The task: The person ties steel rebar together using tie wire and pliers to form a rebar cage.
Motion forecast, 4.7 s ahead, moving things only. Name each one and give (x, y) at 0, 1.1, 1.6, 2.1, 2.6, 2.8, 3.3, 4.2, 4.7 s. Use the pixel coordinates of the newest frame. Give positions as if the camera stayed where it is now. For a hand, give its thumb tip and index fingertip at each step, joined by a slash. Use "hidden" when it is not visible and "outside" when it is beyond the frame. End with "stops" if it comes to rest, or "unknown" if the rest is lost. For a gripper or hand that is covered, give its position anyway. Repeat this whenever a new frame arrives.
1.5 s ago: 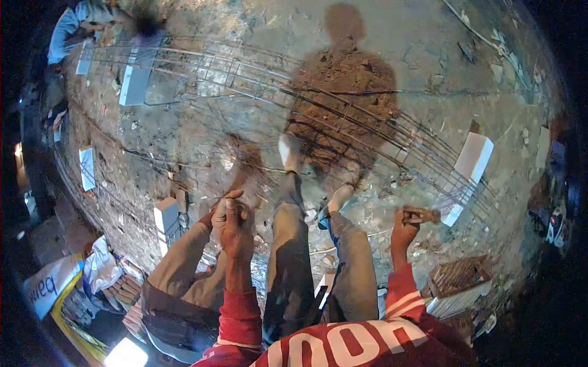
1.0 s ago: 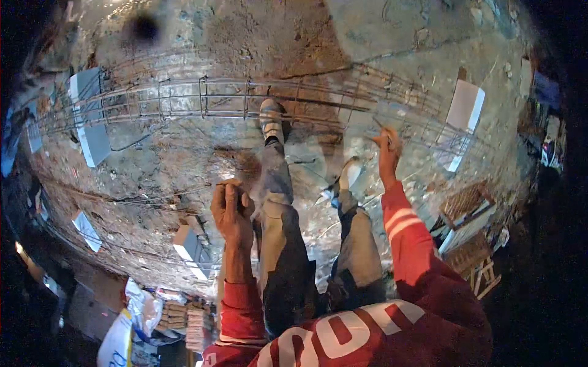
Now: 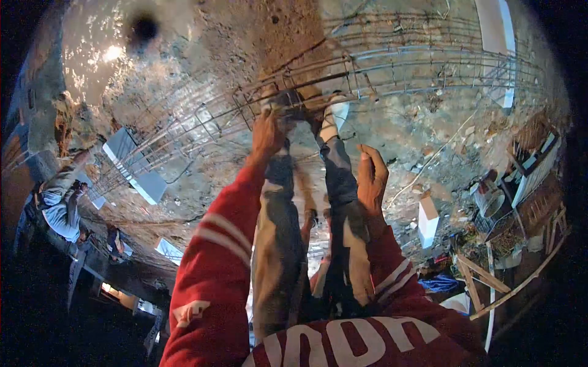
steel pliers: (366, 165) (299, 143) (302, 139) (314, 122) (312, 99) (319, 104) (319, 113) (318, 128) (315, 130)
thin tie wire: (278, 113) (293, 117) (296, 116) (303, 113) (300, 106) (305, 110) (301, 109) (306, 117) (304, 119)
left hand: (289, 125)/(281, 107) (299, 117)/(289, 107) (300, 115)/(293, 108) (297, 114)/(289, 108) (303, 117)/(292, 108) (303, 117)/(294, 110) (299, 118)/(293, 112) stops
right hand: (364, 157)/(359, 151) (304, 128)/(304, 130) (305, 124)/(303, 127) (313, 119)/(317, 118) (308, 97)/(311, 93) (317, 106)/(322, 107) (309, 102)/(312, 99) (319, 136)/(320, 119) (317, 137)/(318, 125)

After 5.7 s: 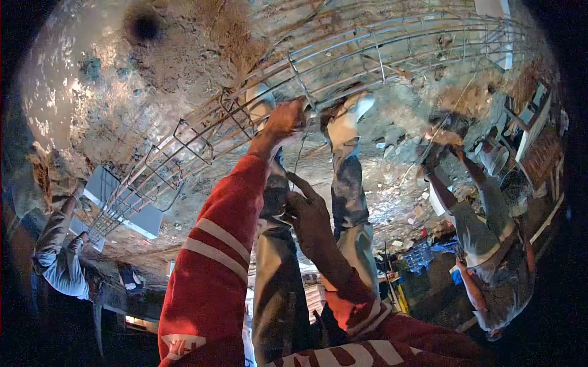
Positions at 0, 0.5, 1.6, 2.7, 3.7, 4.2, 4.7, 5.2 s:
steel pliers: (289, 207) (374, 134) (371, 123) (336, 126) (324, 126) (320, 123) (323, 135) (328, 138)
thin tie wire: (300, 151) (304, 113) (310, 106) (313, 103) (315, 112) (312, 108) (313, 111) (309, 106)
left hand: (302, 119)/(296, 107) (295, 118)/(304, 104) (300, 114)/(303, 102) (313, 106)/(306, 97) (315, 105)/(311, 103) (311, 106)/(308, 102) (313, 109)/(311, 106) (306, 109)/(305, 101)
right hand: (289, 192)/(285, 177) (374, 115)/(381, 107) (365, 112)/(381, 106) (342, 136)/(336, 122) (330, 142)/(330, 122) (319, 142)/(325, 124) (338, 149)/(324, 145) (334, 163)/(323, 163)

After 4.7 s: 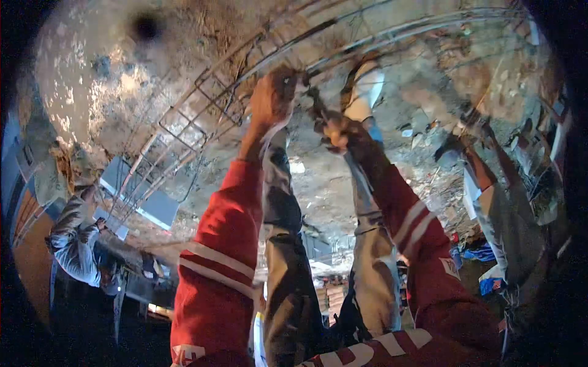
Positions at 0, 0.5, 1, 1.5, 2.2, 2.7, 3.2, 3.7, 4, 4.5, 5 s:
steel pliers: (322, 111) (325, 113) (331, 105) (320, 112) (326, 116) (329, 110) (323, 105) (325, 119) (335, 128) (342, 116) (344, 121)
thin tie wire: (303, 81) (303, 77) (305, 78) (302, 77) (300, 74) (302, 77) (301, 78) (301, 76) (314, 97) (319, 93) (317, 93)
left hand: (301, 77)/(302, 76) (297, 80)/(298, 73) (294, 78)/(299, 72) (296, 77)/(296, 75) (299, 76)/(294, 73) (300, 71)/(297, 72) (303, 73)/(296, 75) (298, 73)/(288, 65) (318, 100)/(316, 101) (333, 94)/(339, 91) (331, 90)/(335, 99)
right hand: (340, 128)/(325, 124) (333, 145)/(321, 146) (342, 132)/(349, 109) (323, 135)/(325, 121) (325, 156)/(331, 143) (340, 145)/(354, 113) (329, 119)/(336, 109) (338, 157)/(331, 153) (335, 166)/(344, 133) (356, 152)/(364, 133) (349, 149)/(354, 129)

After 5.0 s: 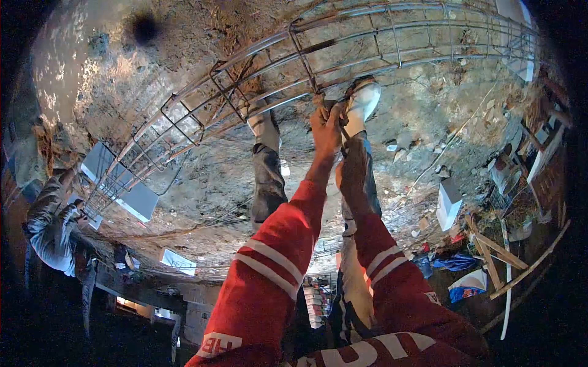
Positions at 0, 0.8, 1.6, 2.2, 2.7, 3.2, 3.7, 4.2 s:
steel pliers: (341, 133) (337, 125) (335, 140) (341, 139) (357, 157) (412, 110) (383, 68) (283, 184)
thin tie wire: (323, 106) (322, 98) (323, 108) (326, 115) (364, 214) (336, 193) (279, 202) (254, 170)
left hand: (337, 105)/(339, 113) (336, 106)/(331, 108) (343, 110)/(342, 120) (339, 111)/(344, 115) (372, 162)/(359, 148) (320, 200)/(337, 194) (258, 171)/(269, 166) (235, 164)/(244, 157)
right hand: (343, 159)/(349, 141) (327, 134)/(334, 125) (334, 159)/(321, 169) (341, 165)/(345, 167) (356, 186)/(353, 186) (390, 118)/(386, 118) (371, 71)/(383, 52) (280, 178)/(277, 175)

